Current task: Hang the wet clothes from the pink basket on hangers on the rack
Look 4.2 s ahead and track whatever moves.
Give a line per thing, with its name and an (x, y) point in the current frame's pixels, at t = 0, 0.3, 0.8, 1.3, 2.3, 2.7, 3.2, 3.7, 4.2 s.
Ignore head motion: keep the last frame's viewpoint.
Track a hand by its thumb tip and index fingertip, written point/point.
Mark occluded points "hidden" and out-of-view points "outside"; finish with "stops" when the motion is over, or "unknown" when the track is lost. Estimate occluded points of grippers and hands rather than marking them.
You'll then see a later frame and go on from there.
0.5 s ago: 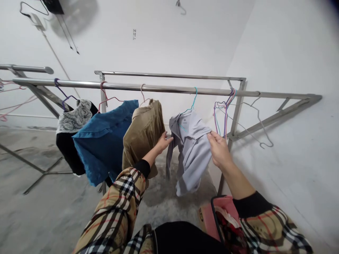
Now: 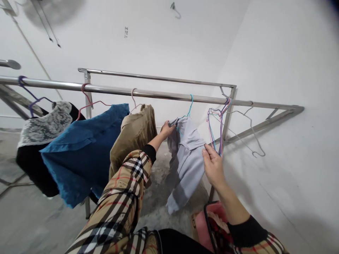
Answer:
light grey zip jacket: (185, 161) (186, 157) (179, 153) (184, 153) (183, 149) (180, 149) (182, 145) (183, 149) (183, 145)
left hand: (176, 123)/(171, 121) (175, 112)/(175, 114) (177, 123)/(179, 123) (171, 135)/(170, 132) (169, 140)/(162, 136) (172, 117)/(171, 119) (169, 109)/(169, 112) unknown
right hand: (203, 149)/(201, 143) (204, 149)/(201, 143) (203, 149)/(201, 144) (206, 152)/(211, 143) (190, 163)/(189, 155) (197, 141)/(201, 133) (212, 139)/(210, 141) (210, 144)/(209, 143) (201, 140)/(202, 139)

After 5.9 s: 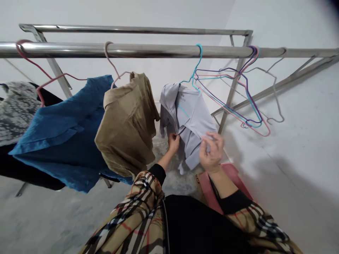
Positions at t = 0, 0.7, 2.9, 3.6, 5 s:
light grey zip jacket: (190, 123) (194, 128) (175, 129) (185, 114) (184, 118)
left hand: (180, 136)/(179, 135) (177, 150)/(176, 148) (165, 145)/(168, 145) (182, 132)/(171, 125) unknown
right hand: (204, 142)/(199, 135) (176, 146)/(173, 144) (173, 181)/(170, 182) (215, 193)/(210, 190) (233, 182)/(232, 185)

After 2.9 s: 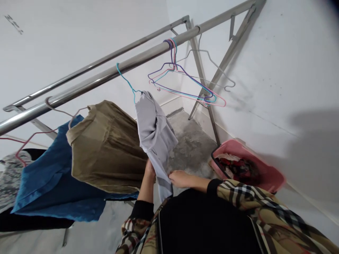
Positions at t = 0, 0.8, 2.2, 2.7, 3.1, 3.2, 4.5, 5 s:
light grey zip jacket: (155, 134) (154, 118) (155, 121) stops
red and black patterned top: (241, 169) (241, 169) (232, 166) (214, 174) (209, 159) (211, 157) (203, 140) (195, 146)
left hand: (150, 152)/(156, 151) (156, 135)/(146, 133) unknown
right hand: (171, 181)/(169, 183) (220, 176)/(216, 175) (241, 158)/(240, 160) (241, 176)/(239, 178) (245, 168)/(234, 167) (242, 161)/(236, 163) (243, 114)/(235, 109) (212, 144)/(208, 127)

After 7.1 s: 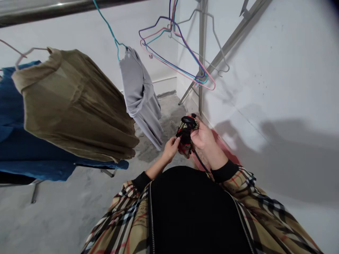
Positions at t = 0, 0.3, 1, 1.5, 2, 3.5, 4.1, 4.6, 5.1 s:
red and black patterned top: (186, 134) (187, 133) (176, 136) (175, 130) (158, 156) (162, 161) (170, 157) (172, 150) (180, 148)
purple wire hanger: (173, 48) (173, 48) (173, 48) (173, 48) (176, 51) (191, 45) (185, 35) (189, 134) (192, 133)
pink wire hanger: (179, 56) (179, 56) (179, 56) (179, 56) (179, 58) (223, 47) stops
left hand: (181, 137)/(180, 142) (176, 135)/(175, 132) (146, 110)/(145, 114) (145, 112)/(142, 115) (162, 137)/(161, 140) (166, 139)/(164, 141) (168, 138)/(168, 142) (177, 136)/(177, 138) (167, 139)/(170, 135)
right hand: (194, 117)/(195, 115) (197, 117)/(198, 115) (213, 112)/(214, 114) (219, 111)/(220, 113) (210, 79)/(207, 77) (211, 43)/(208, 43) (213, 48)/(207, 52) (177, 140)/(178, 131) (183, 136)/(182, 136)

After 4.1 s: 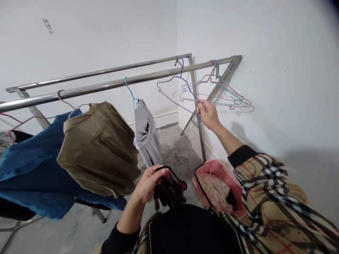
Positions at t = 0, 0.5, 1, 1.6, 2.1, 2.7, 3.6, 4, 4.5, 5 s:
red and black patterned top: (169, 188) (172, 183) (180, 182) (175, 182) (165, 178) (172, 178) (175, 187) (172, 187) (174, 183) (176, 179)
purple wire hanger: (180, 93) (189, 165) (191, 163) (194, 164) (201, 182) (196, 176) (186, 173) (185, 175) (176, 169) (172, 167)
left hand: (168, 169)/(168, 173) (176, 167)/(177, 169) (168, 170)/(171, 166) (170, 164)/(169, 170) (165, 162)/(166, 162) (168, 165)/(171, 166) (176, 177)/(180, 175) (172, 176)/(178, 173) (161, 170)/(164, 167) (159, 170)/(160, 167)
right hand: (198, 103)/(195, 104) (177, 172)/(178, 163) (182, 167)/(182, 167) (206, 168)/(204, 175) (220, 176)/(217, 181) (203, 174)/(200, 178) unknown

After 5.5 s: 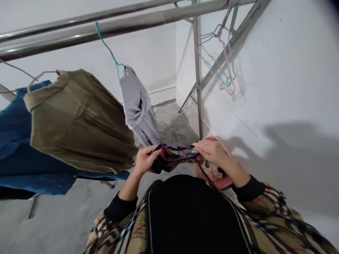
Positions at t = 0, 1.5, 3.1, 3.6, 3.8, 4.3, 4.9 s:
red and black patterned top: (174, 157) (162, 91) (141, 119) stops
purple wire hanger: (172, 150) (147, 40) hidden hidden hidden hidden (148, 48)
white lace garment: (212, 171) (212, 171) (212, 171) (212, 171) (214, 166) (224, 142) (220, 127)
left hand: (161, 149)/(162, 146) (154, 159)/(155, 155) (189, 162)/(186, 164) (185, 167)/(180, 172) (186, 167)/(181, 172) (199, 159)/(198, 157) (200, 118)/(199, 118)
right hand: (195, 147)/(190, 147) (171, 71)/(165, 61) unknown

